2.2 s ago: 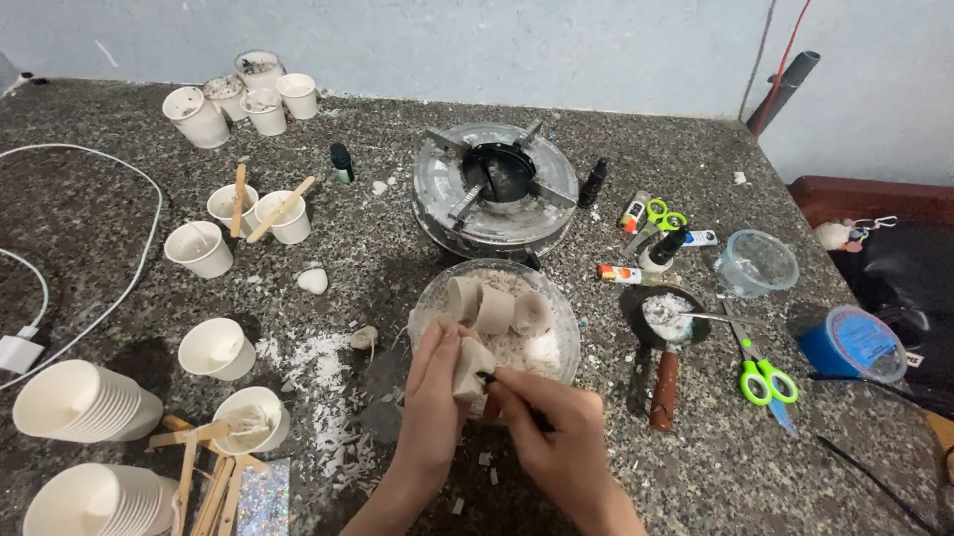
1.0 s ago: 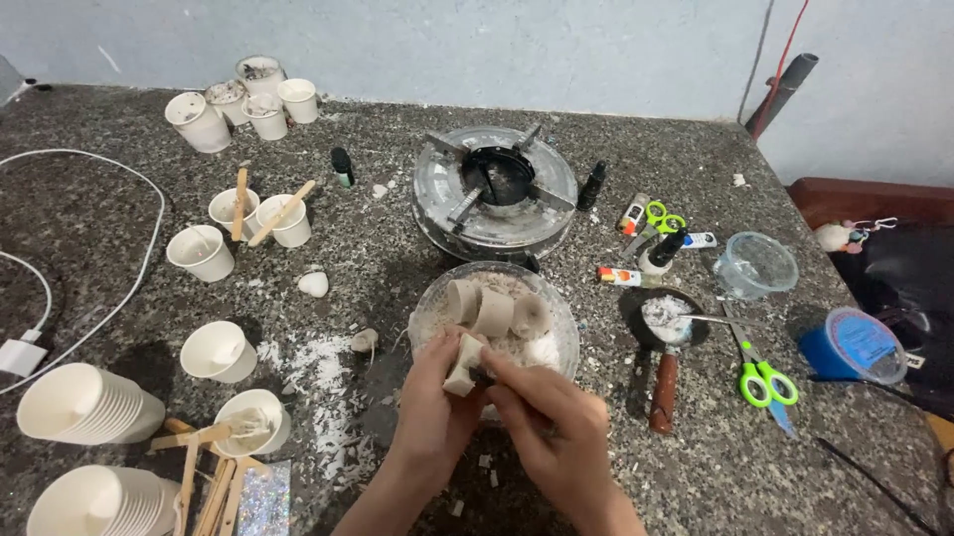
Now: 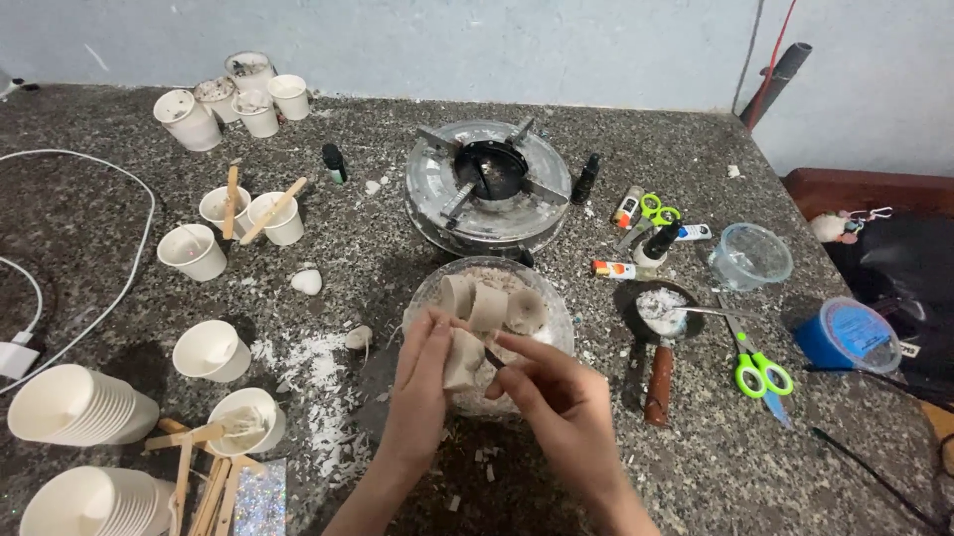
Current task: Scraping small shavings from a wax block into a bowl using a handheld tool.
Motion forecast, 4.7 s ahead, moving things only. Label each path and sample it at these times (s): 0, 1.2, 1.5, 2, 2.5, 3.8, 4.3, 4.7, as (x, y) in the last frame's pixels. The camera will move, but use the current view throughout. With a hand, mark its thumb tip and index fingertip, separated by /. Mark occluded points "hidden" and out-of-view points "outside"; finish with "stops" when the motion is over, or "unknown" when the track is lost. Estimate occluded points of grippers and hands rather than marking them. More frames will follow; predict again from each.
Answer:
thin metal scraping blade: (514, 377) (509, 385) (511, 390) (516, 388) (513, 389) (516, 383) (506, 395) (508, 391)
left hand: (449, 322)/(473, 336) (453, 320)/(480, 341) (457, 326)/(482, 345) (455, 327)/(464, 343) (456, 328)/(467, 346) (473, 337)/(481, 357) (449, 326)/(462, 348) (464, 332)/(472, 358)
right hand: (503, 374)/(493, 336) (490, 384)/(483, 352) (489, 386)/(482, 347) (494, 389)/(482, 352) (492, 391)/(479, 351) (499, 382)/(505, 367) (491, 399)/(490, 396) (496, 385)/(499, 391)

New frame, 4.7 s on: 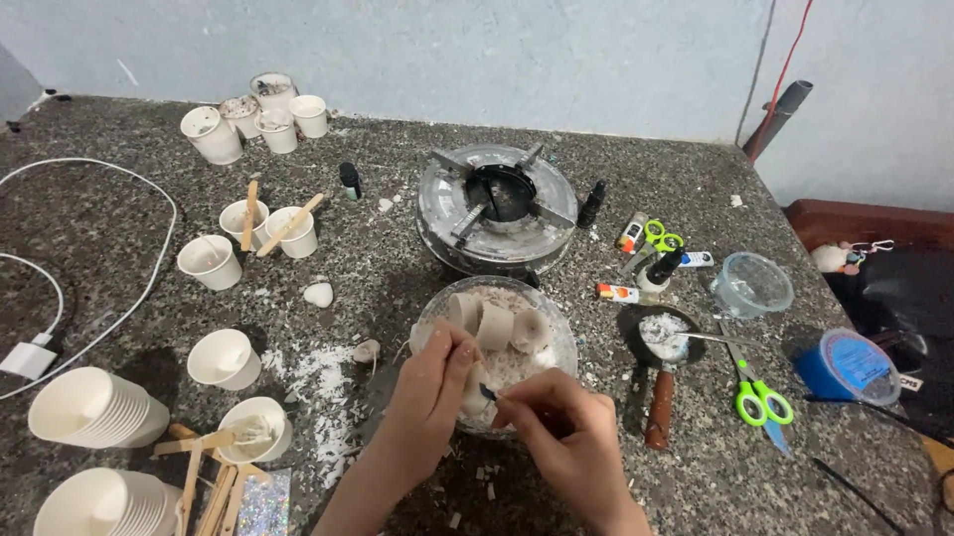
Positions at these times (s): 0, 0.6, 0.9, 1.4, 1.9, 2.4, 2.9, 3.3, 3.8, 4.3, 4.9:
off-white wax block: (473, 389) (465, 377) (478, 389) (470, 380) (479, 391) (468, 381) (469, 381) (471, 381) (473, 381) (493, 407) (475, 393)
thin metal scraping blade: (513, 408) (510, 414) (524, 393) (515, 409) (521, 399) (511, 408) (513, 411) (510, 414) (511, 418) (543, 391) (514, 409)
left hand: (471, 349)/(478, 374) (451, 342)/(465, 354) (469, 355)/(483, 367) (460, 347)/(469, 366) (472, 351)/(483, 373) (454, 344)/(466, 364) (458, 351)/(473, 367) (456, 346)/(468, 366) (456, 348)/(473, 365) (484, 364)/(495, 386) (465, 353)/(474, 371)
right hand: (501, 402)/(504, 408) (497, 416)/(497, 414) (512, 395)/(518, 397) (498, 412)/(501, 409) (510, 396)/(509, 398) (498, 409)/(501, 410) (501, 414)/(503, 411) (497, 414)/(501, 415) (497, 419)/(501, 420) (527, 384)/(531, 387) (501, 410)/(506, 405)

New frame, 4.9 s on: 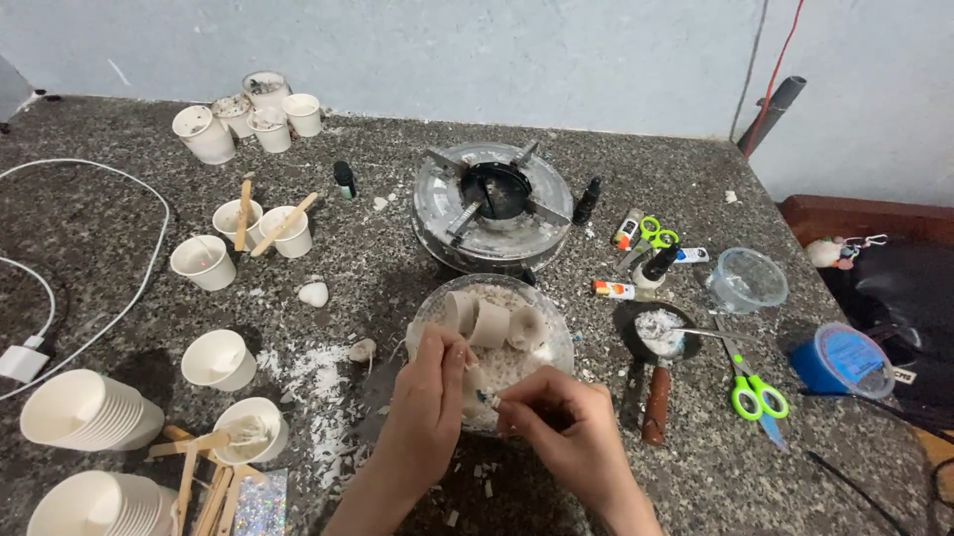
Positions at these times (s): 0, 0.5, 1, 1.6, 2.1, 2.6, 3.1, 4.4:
off-white wax block: (473, 392) (486, 400) (476, 397) (474, 390) (470, 383) (490, 408) (443, 354) (467, 354)
thin metal scraping blade: (511, 408) (535, 395) (516, 405) (513, 414) (512, 419) (547, 381) (534, 364) (504, 385)
left hand: (462, 352)/(471, 370) (477, 358)/(493, 343) (465, 355)/(474, 377) (461, 351)/(475, 369) (456, 348)/(471, 366) (485, 368)/(498, 389) (429, 330)/(459, 322) (457, 321)/(482, 345)
right hand: (498, 409)/(503, 404) (518, 390)/(518, 392) (505, 404)/(506, 403) (498, 413)/(500, 411) (495, 420)/(499, 421) (533, 375)/(530, 381) (532, 367)/(512, 352) (489, 391)/(488, 346)

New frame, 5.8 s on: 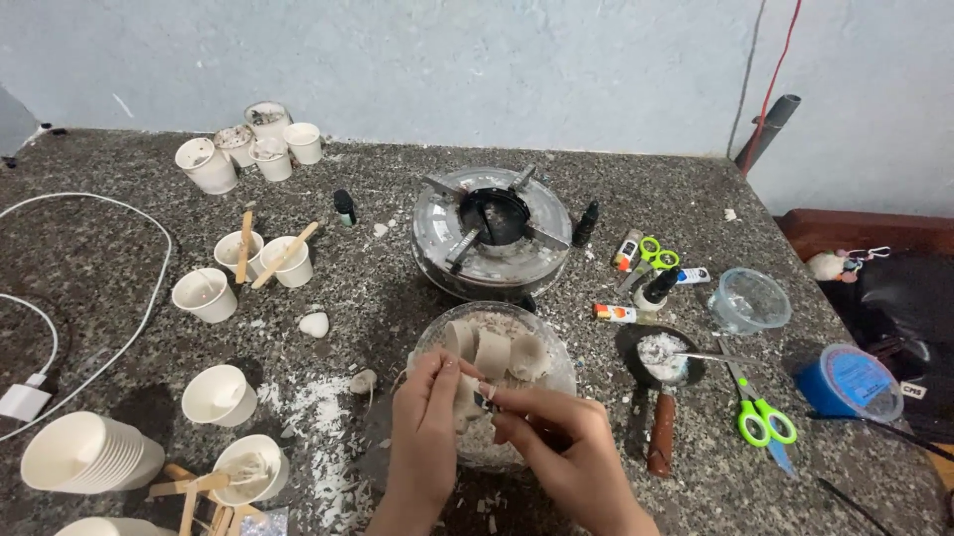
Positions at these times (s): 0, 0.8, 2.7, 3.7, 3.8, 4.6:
off-white wax block: (465, 396) (438, 377) (450, 373) (448, 351) (437, 344) (455, 352)
thin metal scraping blade: (511, 417) (532, 373) (548, 380) (532, 379) (549, 356) (549, 346)
left hand: (454, 361)/(479, 386) (419, 351)/(443, 371) (431, 351)/(454, 364) (435, 336)/(452, 335) (429, 333)/(436, 322) (449, 333)/(455, 330)
right hand: (495, 422)/(487, 398) (521, 375)/(515, 348) unknown

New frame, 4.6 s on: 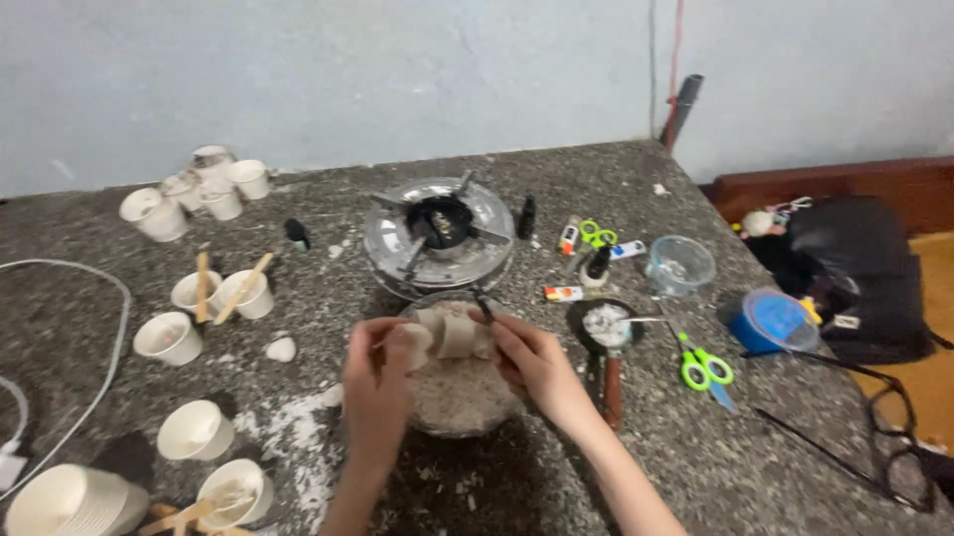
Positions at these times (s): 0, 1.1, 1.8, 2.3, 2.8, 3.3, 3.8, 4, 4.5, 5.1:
thin metal scraping blade: (496, 328) (450, 381) (454, 381) (459, 377) (460, 361) (454, 381) (453, 386) stops
left hand: (405, 329)/(412, 327) (401, 337)/(420, 339) (407, 342)/(420, 352) (409, 342)/(420, 356) (403, 340)/(423, 329) (397, 338)/(426, 320) (395, 344)/(438, 339) (401, 348)/(434, 347) (403, 354)/(433, 346) (395, 354)/(425, 344)
right hand: (497, 327)/(467, 308) (447, 384)/(431, 339) (450, 387)/(434, 344) (451, 380)/(435, 344) (463, 365)/(441, 340) (447, 385)/(425, 352) (445, 396)/(432, 380) stops

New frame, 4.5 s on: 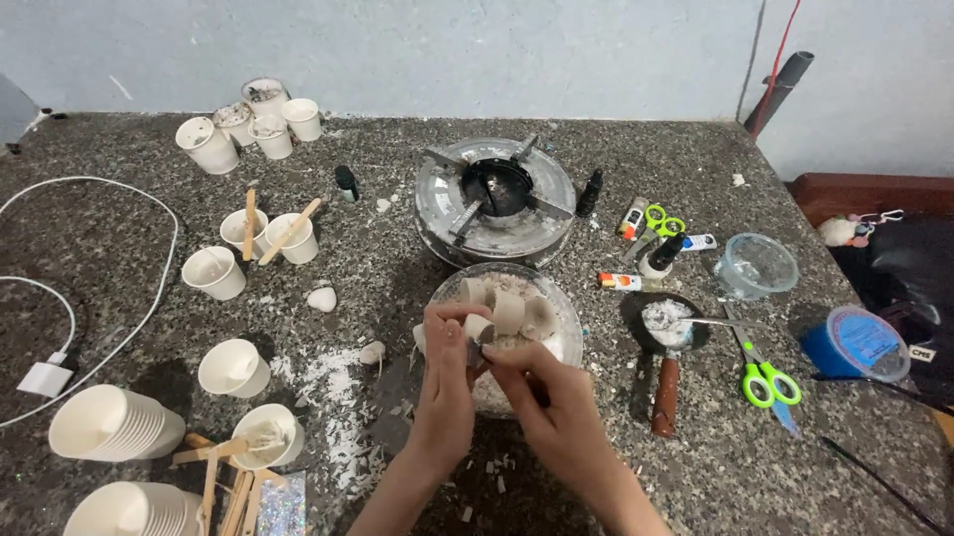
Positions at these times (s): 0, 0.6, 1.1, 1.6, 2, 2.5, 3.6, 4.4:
off-white wax block: (477, 335) (473, 333) (472, 336) (477, 339) (470, 337) (476, 339) (464, 311) (475, 328)
thin metal scraping blade: (505, 365) (499, 367) (508, 363) (508, 356) (512, 366) (501, 365) (512, 334) (504, 354)
left hand: (457, 326)/(489, 321) (449, 325)/(479, 317) (449, 327)/(479, 319) (455, 329)/(487, 318) (447, 328)/(479, 320) (451, 331)/(482, 325) (474, 320)/(464, 282) (471, 318)/(493, 310)
right hand: (494, 372)/(482, 364) (493, 372)/(477, 360) (499, 370)/(486, 361) (501, 361)/(486, 354) (502, 369)/(486, 359) (494, 371)/(479, 362) (517, 346)/(507, 346) (505, 361)/(490, 352)

